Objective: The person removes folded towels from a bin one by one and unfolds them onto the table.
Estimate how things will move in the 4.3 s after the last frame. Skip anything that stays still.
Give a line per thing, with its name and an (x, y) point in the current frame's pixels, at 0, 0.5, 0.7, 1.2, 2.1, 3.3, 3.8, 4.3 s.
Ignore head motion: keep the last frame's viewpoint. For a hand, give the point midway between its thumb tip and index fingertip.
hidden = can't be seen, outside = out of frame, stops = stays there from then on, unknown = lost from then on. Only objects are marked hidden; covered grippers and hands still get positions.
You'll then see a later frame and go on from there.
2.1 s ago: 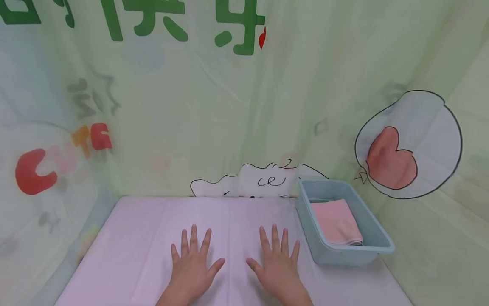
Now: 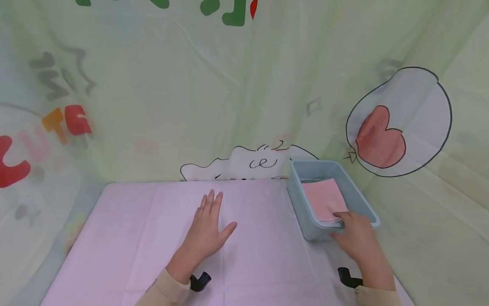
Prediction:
light blue plastic bin: (330, 201) (331, 200) (331, 200) (331, 200) (327, 201) (314, 214) (312, 218) (309, 221)
right hand: (343, 223) (343, 226) (344, 228) (343, 228) (339, 231) (330, 246) (330, 255) (327, 260)

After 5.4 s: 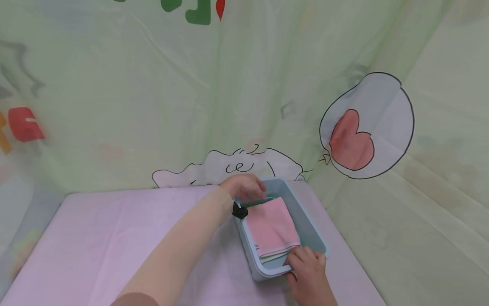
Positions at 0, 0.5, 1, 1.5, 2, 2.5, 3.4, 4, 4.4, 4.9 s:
pink towel: (273, 227) (273, 227) (273, 227) (274, 218) (276, 217) (273, 221) (267, 225) (258, 230) (239, 230) (220, 227)
light blue plastic bin: (279, 229) (280, 229) (280, 228) (280, 228) (280, 229) (280, 229) (280, 229) (281, 227) (283, 222) (286, 216)
left hand: (277, 195) (277, 203) (277, 207) (275, 208) (280, 208) (285, 206) (291, 200) (289, 187) (284, 181) (279, 173)
right hand: (298, 271) (298, 271) (298, 271) (297, 271) (297, 271) (297, 271) (296, 269) (296, 265) (295, 260) (298, 255)

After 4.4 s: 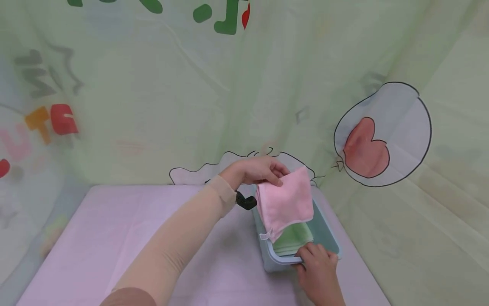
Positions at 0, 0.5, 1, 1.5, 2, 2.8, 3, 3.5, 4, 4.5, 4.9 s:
pink towel: (285, 201) (278, 193) (261, 199) (240, 213) (230, 235) (206, 260) (200, 257) (196, 255) (195, 250) (195, 246) (194, 245)
light blue plastic bin: (295, 224) (298, 219) (301, 215) (303, 211) (302, 208) stops
left hand: (298, 183) (293, 175) (277, 179) (257, 194) (247, 216) (223, 236) (214, 232) (200, 228) (198, 220) (202, 214) (204, 210)
right hand: (306, 262) (308, 257) (310, 247) (312, 241) (314, 237) (317, 239) stops

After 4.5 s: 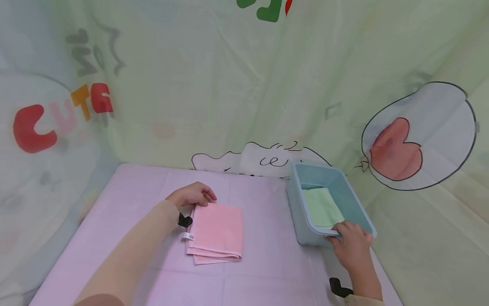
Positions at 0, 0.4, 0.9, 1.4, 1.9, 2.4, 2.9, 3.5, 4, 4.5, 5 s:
left hand: (223, 202) (225, 198) (217, 193) (207, 195) (205, 207) (201, 214) (197, 226) (202, 244) (205, 256) (211, 262) (215, 264)
right hand: (340, 237) (339, 236) (337, 227) (323, 208) (288, 200) (254, 197) (234, 200) (219, 199) (212, 202) (214, 204) (219, 201)

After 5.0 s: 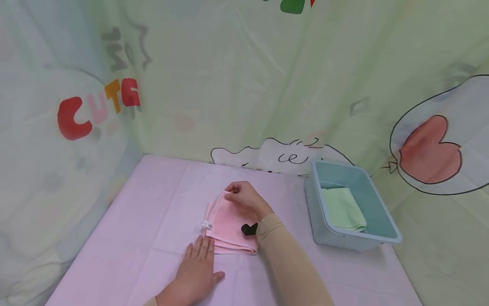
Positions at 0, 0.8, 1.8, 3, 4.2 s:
right hand: (236, 195) (243, 192) (269, 190) (287, 214) (285, 248)

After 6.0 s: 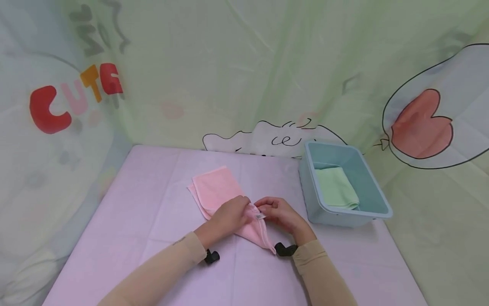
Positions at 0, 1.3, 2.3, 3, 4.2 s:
pink towel: (231, 205) (232, 218) (230, 222) (229, 221) (221, 225)
left hand: (262, 211) (247, 257) (239, 264) (221, 258) (209, 222)
right hand: (268, 208) (262, 195) (250, 190) (259, 193) (247, 187)

